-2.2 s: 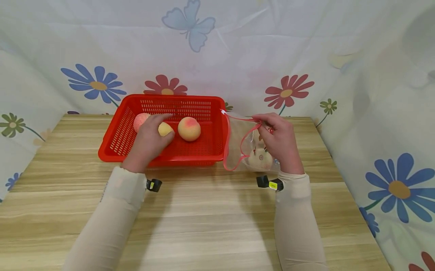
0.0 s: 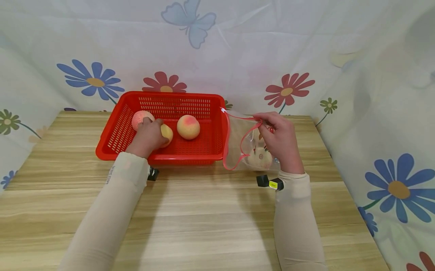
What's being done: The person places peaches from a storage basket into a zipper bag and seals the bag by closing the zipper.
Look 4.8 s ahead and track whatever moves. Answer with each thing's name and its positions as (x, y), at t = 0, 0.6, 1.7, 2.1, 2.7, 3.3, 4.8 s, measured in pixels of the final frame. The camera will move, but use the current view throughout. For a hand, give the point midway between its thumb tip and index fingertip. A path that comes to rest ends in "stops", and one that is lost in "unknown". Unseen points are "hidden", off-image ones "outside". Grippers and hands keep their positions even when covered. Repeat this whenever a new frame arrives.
yellow peach with pink blush: (162, 135) (161, 137) (166, 133) (171, 133) (186, 129) (205, 123) (226, 122)
clear bag with red zipper: (250, 142) (250, 141) (253, 138) (250, 131) stops
left hand: (163, 133) (163, 135) (168, 132) (172, 132) (184, 129) (202, 124) (227, 125)
right hand: (251, 119) (251, 119) (260, 109) (258, 95) (258, 100) (253, 102) (252, 103)

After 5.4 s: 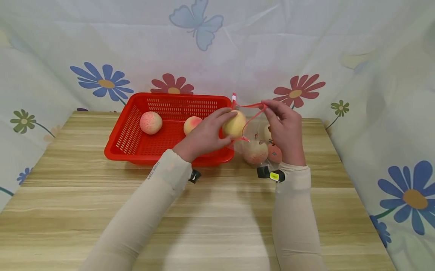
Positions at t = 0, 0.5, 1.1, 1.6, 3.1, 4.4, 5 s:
yellow peach with pink blush: (234, 124) (242, 124) (252, 136) stops
clear bag with red zipper: (256, 135) (257, 135) (256, 135) (256, 136) (270, 135) (254, 138) (254, 138)
left hand: (230, 127) (234, 128) (229, 127) (217, 128) (233, 125) (222, 131) (211, 125)
right hand: (258, 105) (258, 105) (259, 105) (263, 103) (299, 96) (254, 110) (255, 109)

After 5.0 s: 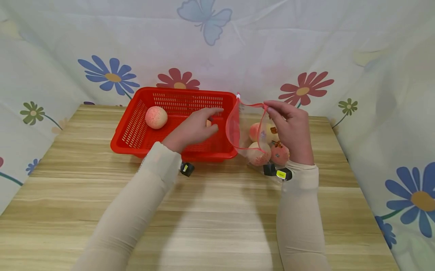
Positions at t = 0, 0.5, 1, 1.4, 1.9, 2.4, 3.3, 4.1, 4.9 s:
pale peach with pink speckles: (156, 117) (156, 117) (156, 117) (156, 117) (156, 117) (156, 117) hidden (162, 119) (169, 112)
left hand: (217, 121) (202, 107) (187, 100) (182, 97) (173, 98) (168, 103) unknown

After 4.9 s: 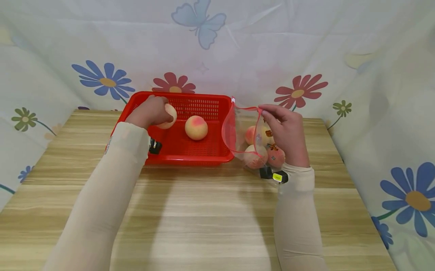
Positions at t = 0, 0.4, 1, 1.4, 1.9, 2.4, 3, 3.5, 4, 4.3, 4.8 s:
pale peach with pink speckles: (164, 116) (170, 114) (182, 115) (191, 117) (204, 124) (219, 129) (230, 132) (236, 137) (248, 145) stops
left hand: (169, 118) (174, 116) (182, 113) (191, 116) (203, 123) (217, 126) (229, 131) (234, 135) (231, 134) (226, 132) (230, 146)
right hand: (255, 110) (255, 110) (255, 110) (256, 111) (256, 110) (256, 111) (256, 111) (256, 110) (256, 112) (250, 119) (252, 118)

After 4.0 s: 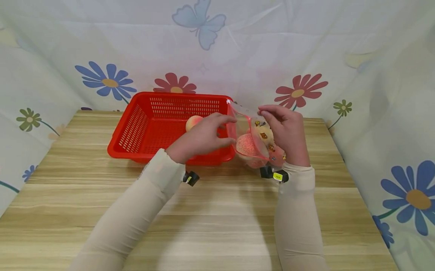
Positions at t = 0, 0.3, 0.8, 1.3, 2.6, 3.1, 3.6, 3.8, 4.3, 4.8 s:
left hand: (231, 133) (226, 131) (230, 145) (229, 150) (207, 120) (200, 111) (197, 116) (198, 117) (202, 123) (200, 124)
right hand: (255, 111) (250, 118) (252, 117) (269, 110) (268, 112) (263, 115) (260, 116) stops

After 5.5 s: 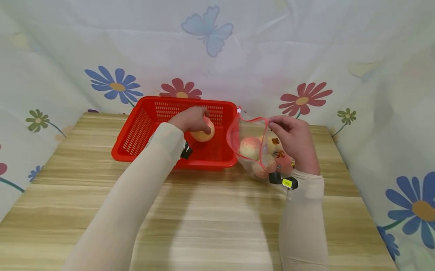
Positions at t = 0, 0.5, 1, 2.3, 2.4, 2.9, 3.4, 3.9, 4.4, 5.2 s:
yellow peach with pink blush: (203, 129) (210, 130) (218, 135) (245, 140) (245, 140) (250, 139) (249, 137) (247, 132) (255, 134) (255, 134)
left hand: (207, 126) (213, 129) (221, 132) (244, 137) (245, 137) (250, 139) (248, 138) (244, 135) (239, 126) (240, 120)

